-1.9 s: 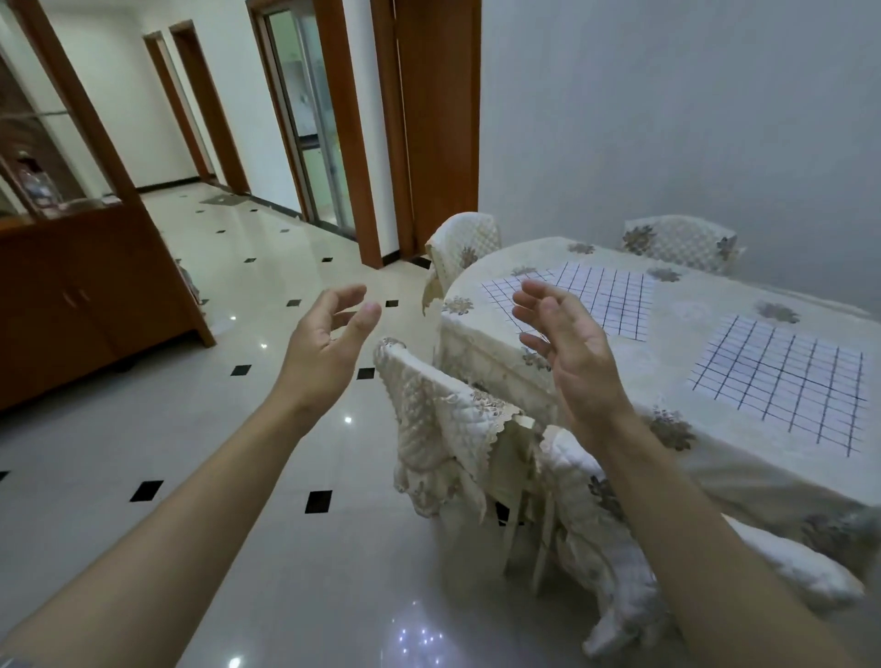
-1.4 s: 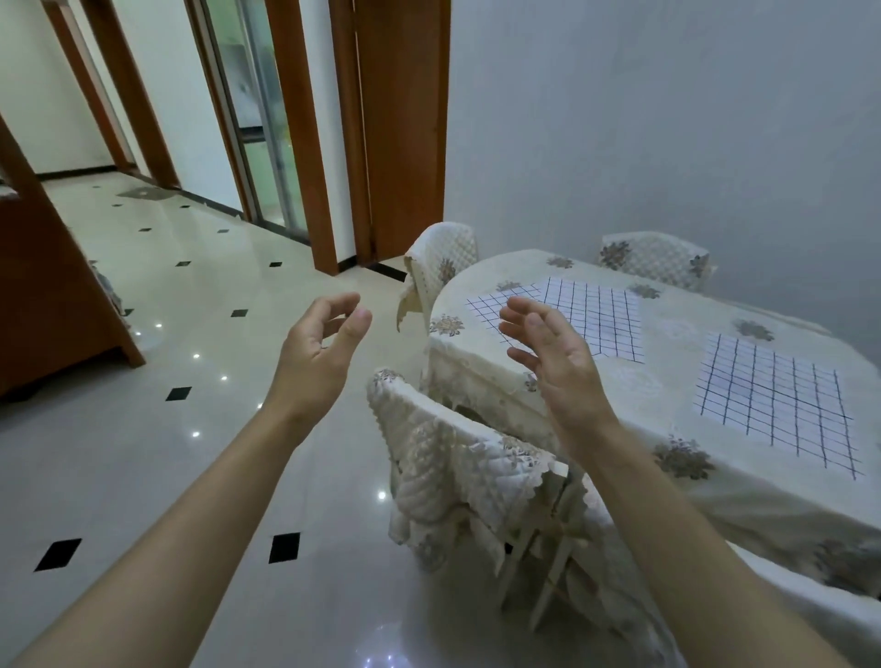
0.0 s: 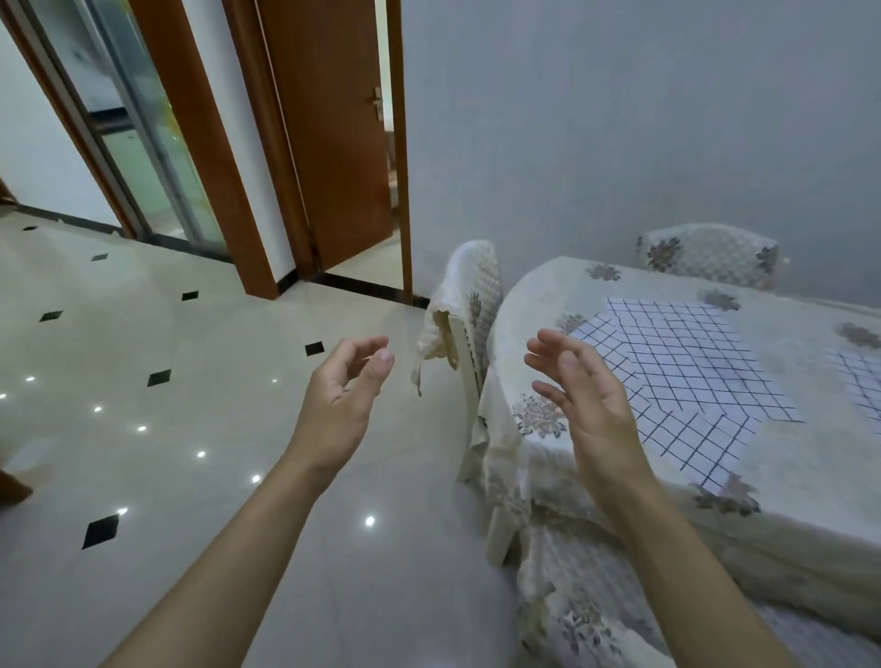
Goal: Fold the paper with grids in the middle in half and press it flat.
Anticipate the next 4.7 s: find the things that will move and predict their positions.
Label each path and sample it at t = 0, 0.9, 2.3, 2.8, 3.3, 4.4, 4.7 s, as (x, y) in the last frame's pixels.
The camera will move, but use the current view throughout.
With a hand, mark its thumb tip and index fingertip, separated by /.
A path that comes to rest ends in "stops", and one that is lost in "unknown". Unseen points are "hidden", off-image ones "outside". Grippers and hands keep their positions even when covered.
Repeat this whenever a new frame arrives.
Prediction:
left hand: (385, 347)/(388, 334) (297, 207)/(314, 210) (443, 132)/(452, 138) (521, 122)/(528, 129) (579, 113)/(587, 122) (696, 172)/(701, 185) (730, 191)/(731, 204)
right hand: (560, 353)/(536, 337) (388, 219)/(387, 216) (474, 143)/(479, 144) (536, 130)/(542, 133) (576, 122)/(585, 126) (662, 177)/(672, 185) (691, 184)/(698, 194)

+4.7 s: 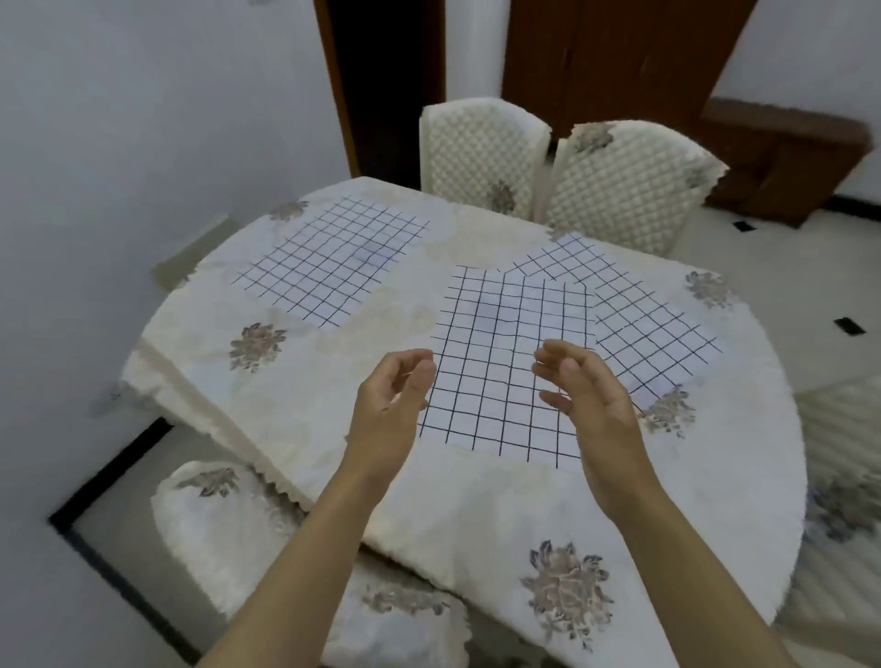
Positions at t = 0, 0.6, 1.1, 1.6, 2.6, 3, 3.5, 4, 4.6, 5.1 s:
white grid-patterned paper sheet: (509, 358) (509, 358) (509, 358) (513, 359) (510, 352) (499, 355) (506, 374) (506, 390) (511, 386) (517, 385)
left hand: (427, 364)/(434, 357) (443, 345)/(451, 347) (454, 385)/(456, 382) (455, 451)/(461, 425) (444, 419)/(446, 415) (426, 405)/(424, 411) (401, 415)/(397, 423) (394, 405)/(392, 409) (434, 335)/(431, 337) (456, 309)/(450, 316)
right hand: (565, 362)/(544, 347) (557, 355)/(549, 345) (515, 395)/(518, 383) (501, 460)/(509, 433) (525, 450)/(520, 443) (546, 463)/(545, 458) (556, 486)/(553, 491) (560, 487)/(562, 486) (594, 394)/(594, 395) (607, 369)/(608, 370)

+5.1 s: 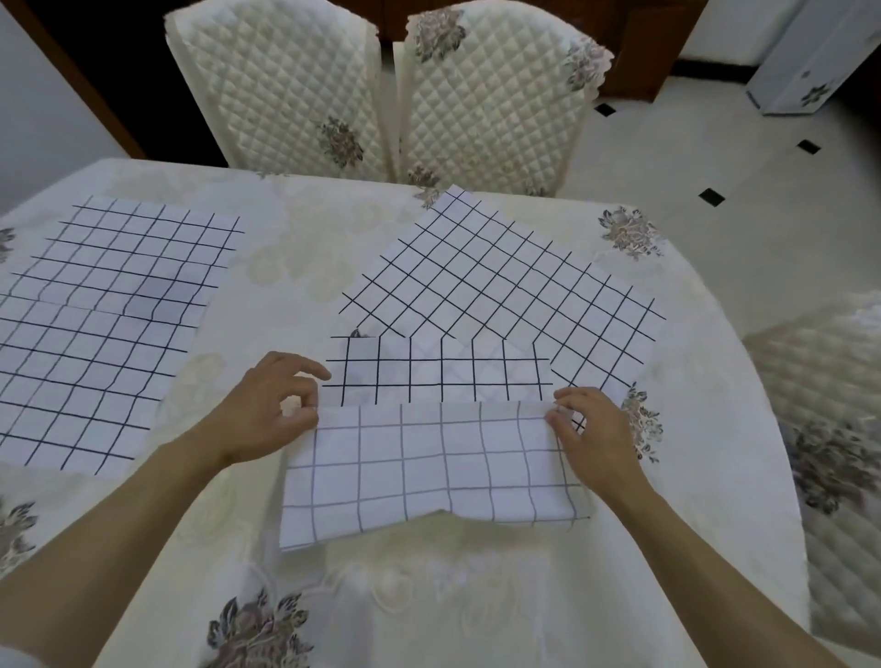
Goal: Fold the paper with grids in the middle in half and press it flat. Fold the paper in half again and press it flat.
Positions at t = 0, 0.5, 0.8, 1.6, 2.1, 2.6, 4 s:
white grid-patterned paper sheet: (438, 443) (430, 429) (427, 423) (432, 420) (433, 415) (432, 417) (430, 422)
left hand: (310, 412)/(305, 421) (317, 392)/(318, 386) (317, 368)/(320, 364) (328, 352)/(323, 357) (364, 432)/(353, 411) (392, 494)/(380, 455) (405, 497)/(417, 468)
right hand: (553, 412)/(553, 410) (546, 395)/(549, 395) (548, 365)/(545, 374) (541, 356)/(546, 354) (491, 427)/(498, 410) (477, 497)/(479, 476) (497, 528)/(503, 494)

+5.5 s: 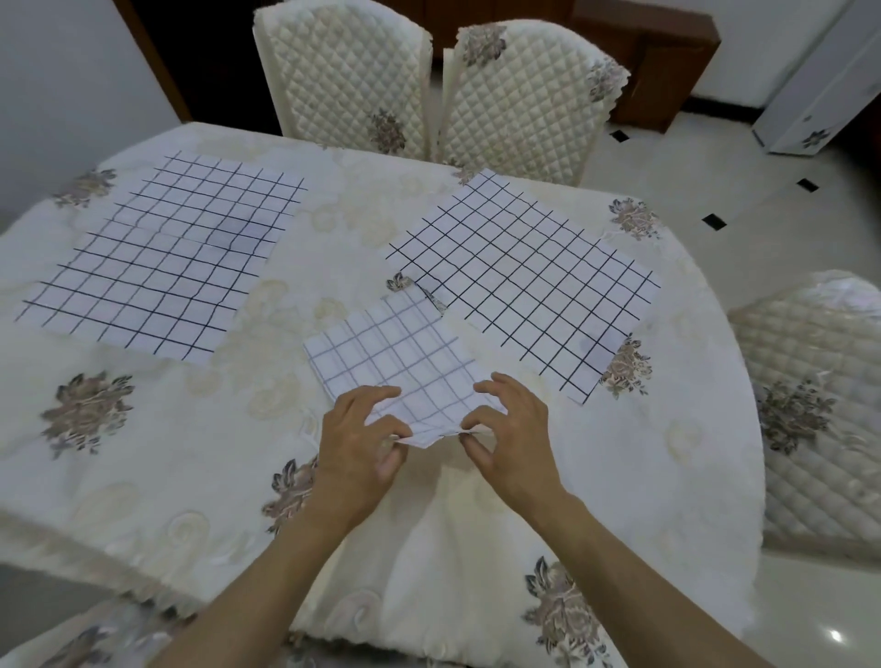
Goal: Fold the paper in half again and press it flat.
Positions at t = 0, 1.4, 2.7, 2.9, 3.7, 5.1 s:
white grid-patterned paper sheet: (399, 368) (373, 389) (372, 372) (369, 365) stops
left hand: (401, 446)/(408, 439) (305, 449)/(300, 425) (303, 418)/(302, 427) (299, 417)/(297, 426) (297, 396)/(295, 408) (324, 412)/(305, 399)
right hand: (462, 436)/(466, 431) (440, 462)/(442, 415) (438, 398)/(445, 412) (430, 392)/(436, 391) (435, 378)/(444, 383) (404, 407)/(401, 376)

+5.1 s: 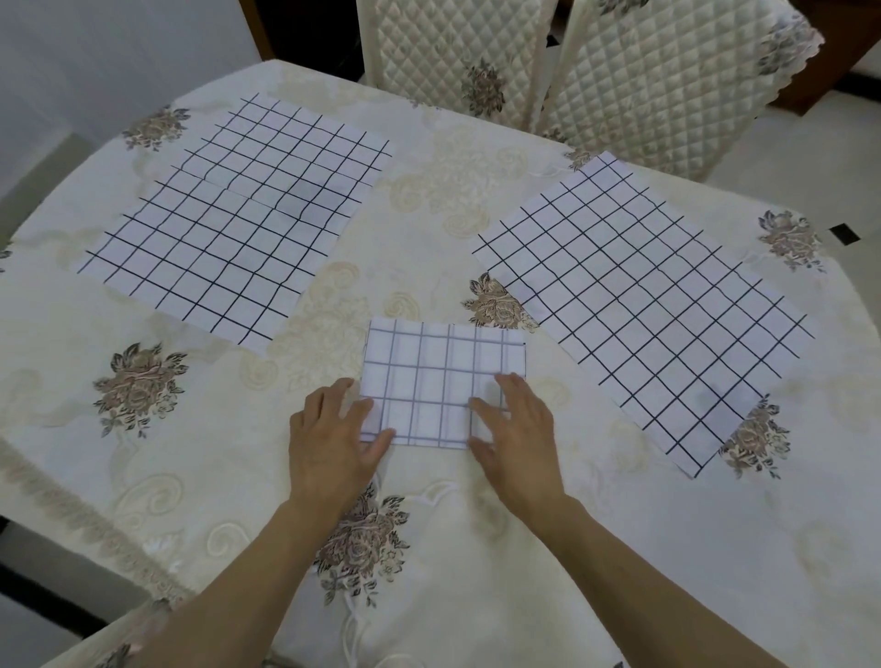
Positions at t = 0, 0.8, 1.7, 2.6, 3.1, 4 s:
white grid-patterned paper sheet: (442, 381) (442, 383) (444, 384) (455, 422) (464, 497) (475, 533)
left hand: (385, 432)/(365, 411) (370, 436)/(361, 410) (356, 439)/(358, 432) (423, 483)/(423, 483) (407, 533)/(406, 525) (408, 445)/(405, 431)
right hand: (475, 441)/(477, 404) (514, 440)/(508, 410) (503, 453)/(507, 418) (448, 492)/(450, 465) (524, 518)/(526, 525) (566, 458)/(576, 464)

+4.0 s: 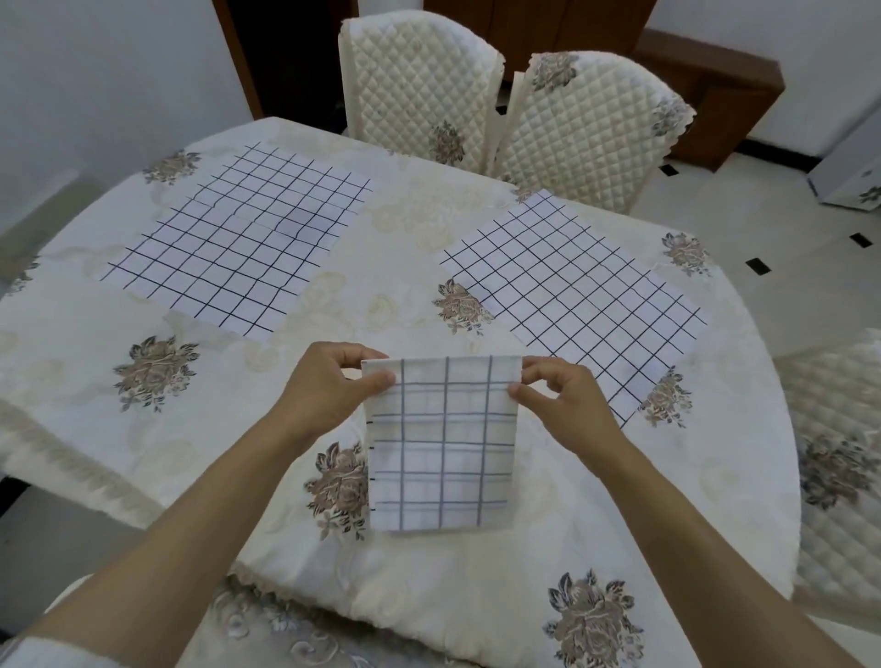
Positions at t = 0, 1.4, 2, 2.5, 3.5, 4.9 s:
left hand: (393, 374)/(390, 366) (392, 407)/(393, 401) (382, 475)/(382, 476) (389, 478)/(379, 478) (441, 450)/(434, 403) (404, 437)/(394, 400)
right hand: (509, 386)/(516, 390) (493, 420)/(490, 412) (493, 419)/(492, 415) (503, 413)/(489, 404) (469, 454)/(481, 410) (482, 438)/(488, 410)

